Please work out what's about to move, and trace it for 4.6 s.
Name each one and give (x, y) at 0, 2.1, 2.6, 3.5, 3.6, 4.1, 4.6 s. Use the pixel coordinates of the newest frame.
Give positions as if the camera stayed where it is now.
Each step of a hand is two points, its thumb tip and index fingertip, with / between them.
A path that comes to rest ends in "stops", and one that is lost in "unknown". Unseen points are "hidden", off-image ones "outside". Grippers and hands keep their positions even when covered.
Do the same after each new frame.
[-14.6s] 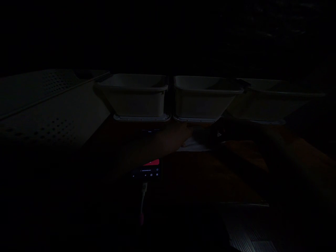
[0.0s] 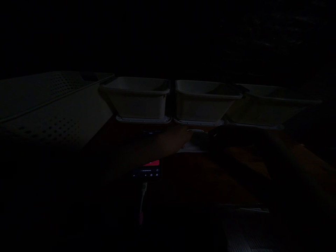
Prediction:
small white cloth: (195, 142) (193, 146) (193, 147) (197, 148) (197, 149) (197, 149) (194, 141)
left hand: (181, 140)/(189, 141) (182, 142)/(187, 137) (182, 142)/(190, 133) (181, 141)/(182, 140) (182, 142)/(184, 142) unknown

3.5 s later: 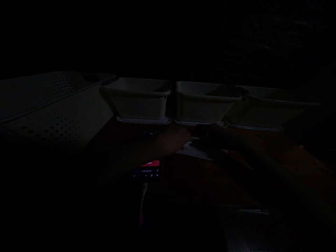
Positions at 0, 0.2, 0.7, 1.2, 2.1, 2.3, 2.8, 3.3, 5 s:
small white cloth: (196, 149) (196, 150) (196, 150) (194, 142) (194, 140) (192, 145) stops
right hand: (199, 142)/(194, 137) (197, 145)/(190, 137) (196, 148)/(189, 136) (206, 137)/(199, 136) (199, 143)/(201, 143) (202, 133)/(201, 136) (202, 134)/(196, 133) (199, 131)/(198, 133) (207, 126)/(204, 125)

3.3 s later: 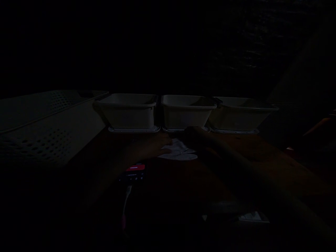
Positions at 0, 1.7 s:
right hand: (186, 138)/(186, 139) (194, 133)/(191, 132)

